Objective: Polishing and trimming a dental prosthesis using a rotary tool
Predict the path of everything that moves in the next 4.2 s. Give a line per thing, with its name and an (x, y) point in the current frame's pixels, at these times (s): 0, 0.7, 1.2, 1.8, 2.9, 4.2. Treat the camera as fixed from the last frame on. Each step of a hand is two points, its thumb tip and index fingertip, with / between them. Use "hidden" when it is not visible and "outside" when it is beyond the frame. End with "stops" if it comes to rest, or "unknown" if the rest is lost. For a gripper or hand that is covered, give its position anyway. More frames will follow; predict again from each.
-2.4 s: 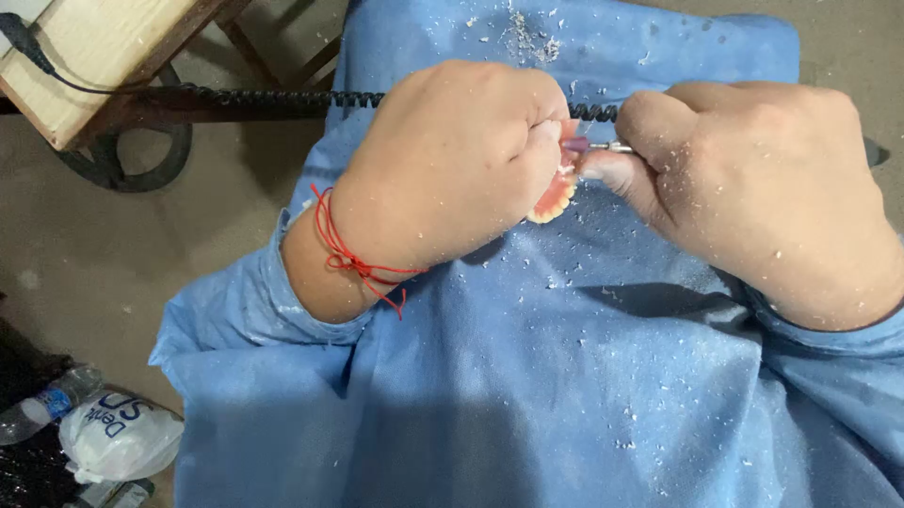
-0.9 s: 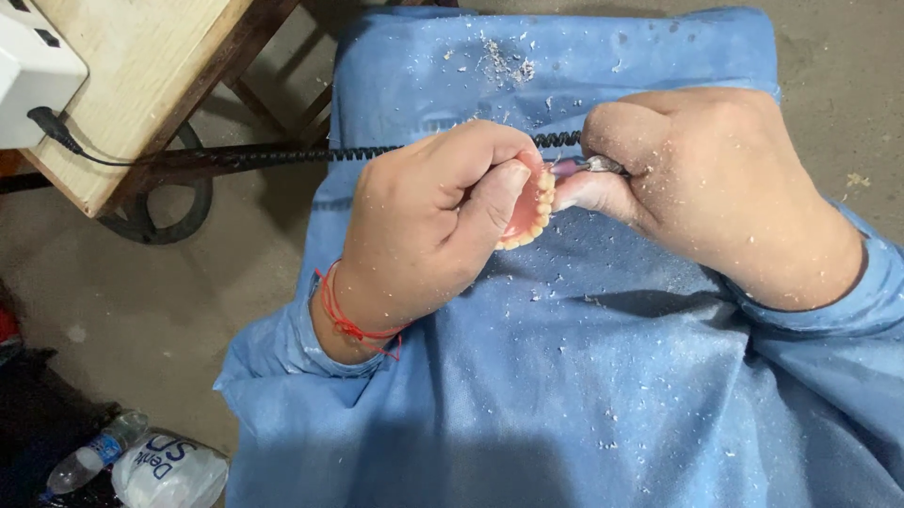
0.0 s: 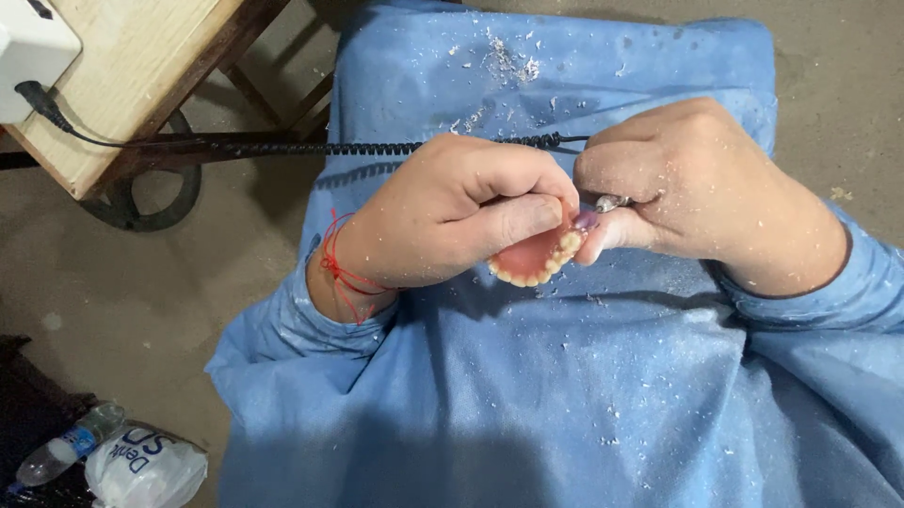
pink denture with white teeth: (537, 251) (539, 243) (541, 233) (533, 204) (545, 216) (535, 206)
corded rotary handpiece with purple bur: (612, 203) (614, 194) (625, 185) (617, 167) (620, 187) (617, 177)
left hand: (566, 207)/(557, 246) (566, 192)/(567, 227) (561, 176)/(570, 211) (538, 148)/(550, 186) (550, 168)/(569, 184) (543, 154)/(557, 180)
right hand: (585, 258)/(625, 198) (592, 245)/(612, 201) (588, 234)/(620, 193) (568, 196)/(655, 173) (572, 232)/(641, 193) (561, 212)/(630, 188)

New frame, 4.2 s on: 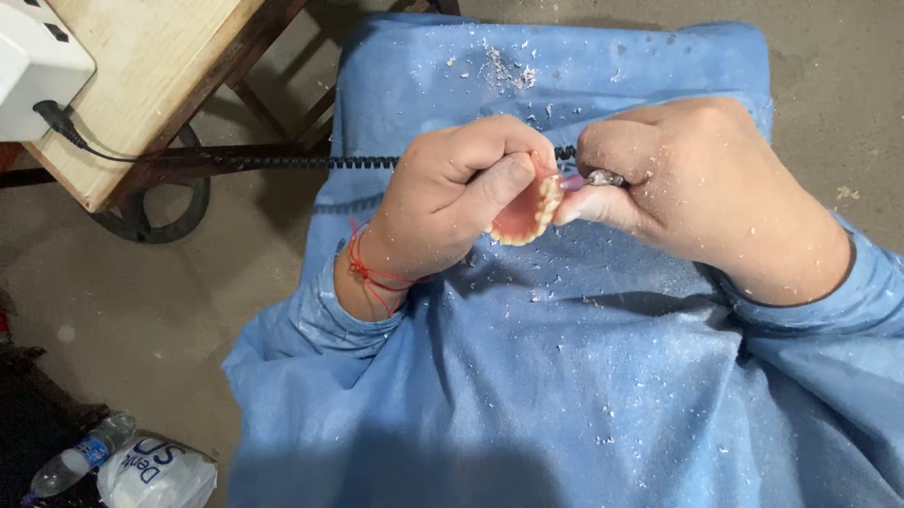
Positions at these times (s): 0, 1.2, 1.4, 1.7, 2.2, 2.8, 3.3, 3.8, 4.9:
pink denture with white teeth: (524, 207) (523, 197) (521, 194) (515, 189) (530, 215) (531, 221) (528, 219) (521, 198) (551, 174)
corded rotary handpiece with purple bur: (606, 178) (603, 169) (599, 169) (594, 170) (610, 166) (609, 174) (605, 172) (605, 160) (637, 119)
left hand: (530, 156)/(546, 182) (514, 142)/(535, 168) (510, 144)/(534, 164) (499, 136)/(524, 156) (519, 187)/(522, 194) (519, 187)/(527, 195) (511, 188)/(524, 198) (505, 169)/(507, 191) (560, 171)/(525, 180)
right hand: (552, 213)/(620, 189) (550, 199)/(617, 180) (549, 198)/(611, 180) (543, 188)/(606, 177) (577, 201)/(599, 174) (580, 206)/(621, 190) (567, 205)/(641, 183) (551, 179)/(659, 161) (578, 133)/(631, 111)

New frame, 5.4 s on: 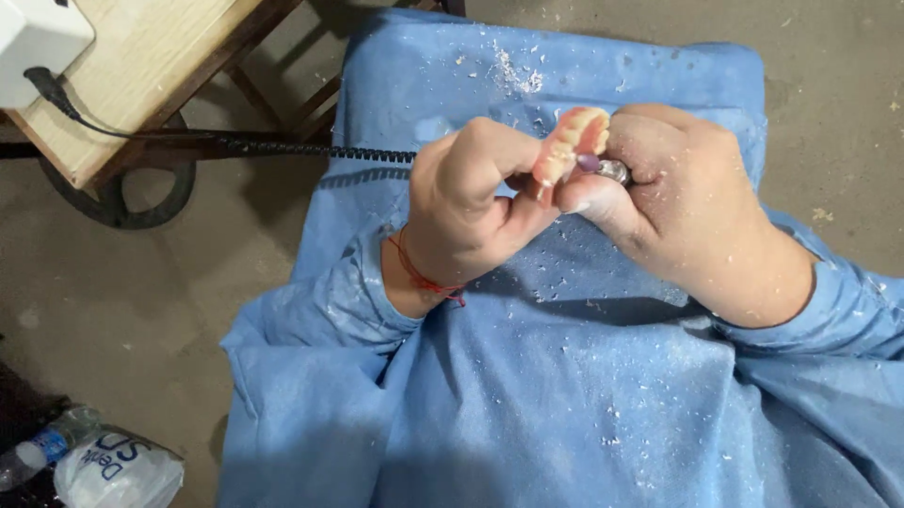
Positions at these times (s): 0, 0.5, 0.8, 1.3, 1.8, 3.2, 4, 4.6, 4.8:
pink denture with white teeth: (568, 147) (571, 153) (570, 152) (567, 157) (563, 156) (561, 165) (563, 183) (554, 233) (553, 236)
corded rotary handpiece with purple bur: (614, 172) (610, 170) (610, 171) (605, 177) (603, 174) (679, 193) (683, 124) (611, 192) (609, 196)
left hand: (572, 183)/(540, 172) (572, 190)/(541, 174) (569, 181)/(537, 176) (573, 201)/(539, 186) (574, 192)/(541, 180) (555, 146)/(560, 148) (546, 164)/(563, 157) (547, 200)/(563, 225) (542, 206)/(554, 229)
right hand: (573, 198)/(598, 176) (570, 202)/(594, 170) (563, 198)/(594, 160) (562, 210)/(606, 176) (556, 197)/(604, 174) (570, 162)/(578, 145) (605, 139)/(625, 109) (595, 240)/(611, 193) (592, 242)/(612, 197)

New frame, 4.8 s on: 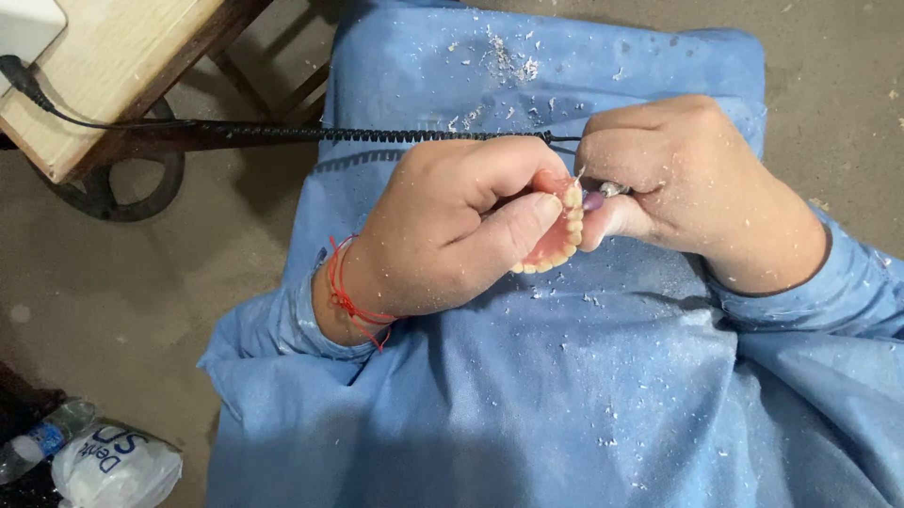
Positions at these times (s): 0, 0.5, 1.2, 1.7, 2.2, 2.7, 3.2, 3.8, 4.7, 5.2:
pink denture with white teeth: (555, 233) (551, 230) (555, 236) (557, 236) (558, 181) (546, 170) (560, 198) (559, 208) (550, 188) (551, 181)
corded rotary handpiece with purple bur: (612, 189) (607, 190) (611, 193) (615, 185) (639, 143) (637, 139) (633, 178) (612, 189) stops
left hand: (544, 202)/(556, 226) (535, 206)/(545, 225) (536, 206)/(550, 234) (538, 213)/(541, 246) (544, 170)/(558, 164) (550, 169)/(553, 160) (563, 187)/(573, 194) (563, 192)/(551, 205) (550, 177)/(565, 137) (549, 169)/(559, 133)
right hand: (594, 238)/(614, 190) (584, 235)/(619, 186) (584, 246)/(633, 185) (586, 233)/(613, 184) (602, 179)/(610, 150) (594, 159)/(601, 145) (597, 227)/(616, 177) (567, 225)/(654, 182) (565, 218)/(641, 184) (559, 223)/(636, 182)

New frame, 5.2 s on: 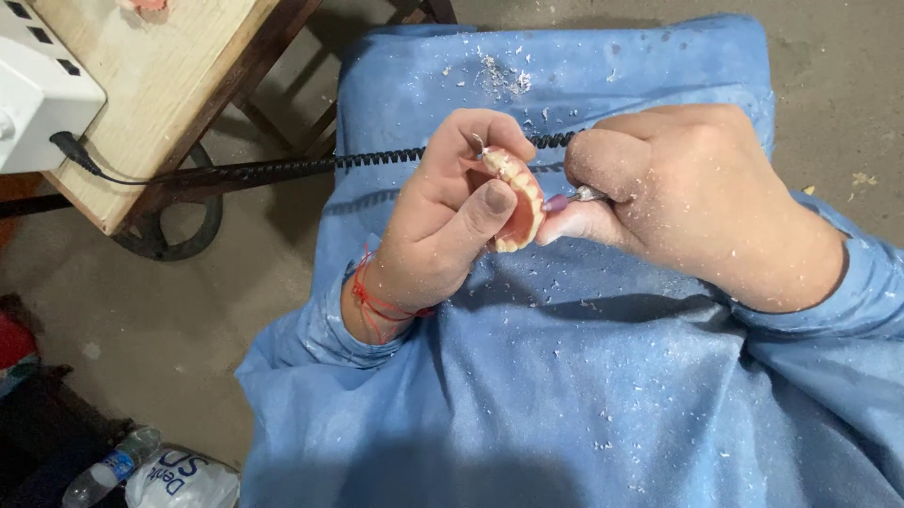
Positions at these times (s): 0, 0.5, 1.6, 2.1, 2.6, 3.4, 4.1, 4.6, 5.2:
pink denture with white teeth: (516, 200) (511, 194) (518, 203) (520, 192) (534, 168) (538, 181) (520, 210) (493, 208) (495, 204)
corded rotary handpiece with purple bur: (588, 193) (586, 188) (584, 204) (579, 209) (646, 186) (675, 199) (662, 210) (581, 199) (570, 196)
left hand: (506, 191)/(523, 153) (504, 185)/(516, 148) (504, 192)/(530, 156) (505, 188)/(523, 165) (509, 207)/(541, 139) (540, 244)/(557, 134) (539, 275)/(525, 153) (516, 203)/(491, 151) (517, 193)/(514, 174)
right hand: (539, 236)/(616, 188) (535, 226)/(624, 182) (535, 254)/(620, 191) (534, 244)/(592, 201) (547, 206)/(563, 150) (560, 221)/(566, 176) (557, 205)/(549, 166) (548, 243)/(605, 205) (538, 236)/(604, 202)

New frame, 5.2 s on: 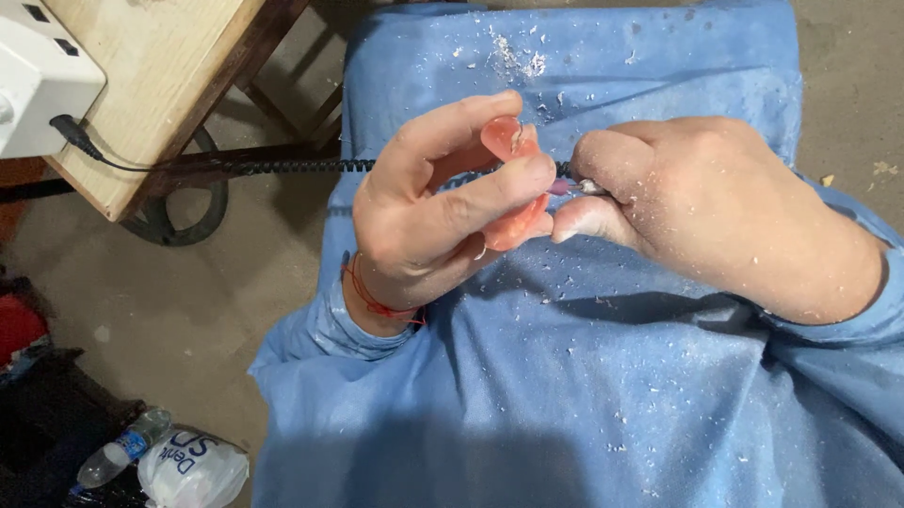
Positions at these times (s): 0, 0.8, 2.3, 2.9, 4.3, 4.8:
pink denture with white teeth: (516, 195) (511, 191) (504, 146) (496, 145) stops
corded rotary handpiece with purple bur: (592, 186) (589, 181) (631, 144) (649, 155) (588, 149) (585, 147)
left hand: (538, 183)/(539, 163) (532, 187)/(531, 157) (503, 210)/(515, 96) (477, 211)/(516, 101) (535, 199)/(490, 103) (535, 199)/(496, 107)
right hand: (556, 228)/(627, 192) (551, 227)/(629, 183) (593, 172)/(642, 139) (622, 159)/(609, 179) (528, 170)/(661, 181) (532, 168)/(661, 174)

